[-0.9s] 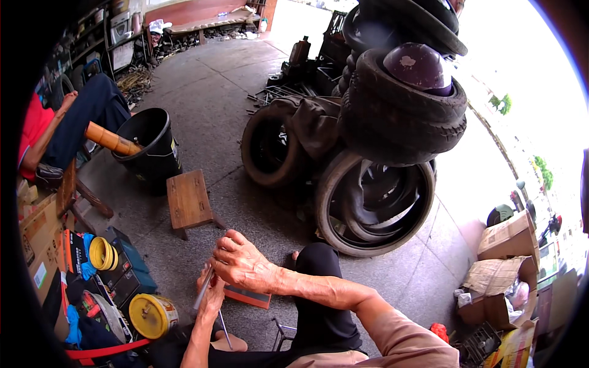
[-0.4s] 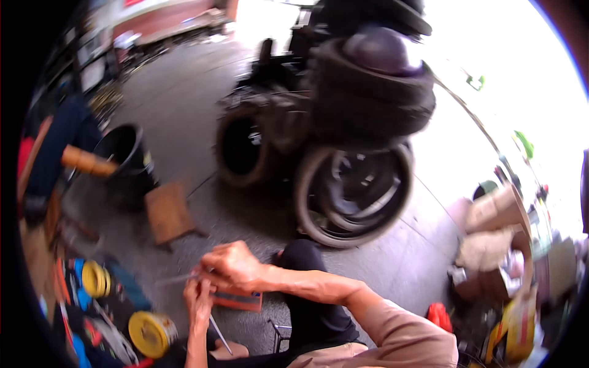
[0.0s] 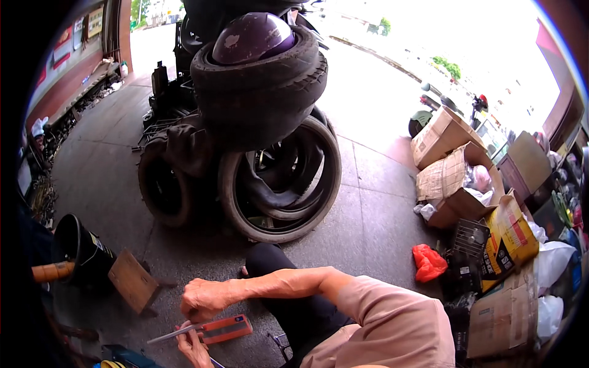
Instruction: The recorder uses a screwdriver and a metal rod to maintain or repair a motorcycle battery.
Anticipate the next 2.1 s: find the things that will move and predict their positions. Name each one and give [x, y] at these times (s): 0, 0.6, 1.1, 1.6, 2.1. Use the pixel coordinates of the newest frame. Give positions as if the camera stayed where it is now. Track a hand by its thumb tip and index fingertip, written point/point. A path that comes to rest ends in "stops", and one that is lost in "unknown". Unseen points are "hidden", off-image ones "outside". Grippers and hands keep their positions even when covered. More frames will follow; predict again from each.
thick silver metal rod: [175, 333] [181, 338] [167, 339] [180, 347] [167, 343]
right hand: [196, 321]/[195, 316] [187, 334]/[175, 333] [164, 321]/[159, 314] [176, 327]/[160, 319] [153, 321]/[171, 314]

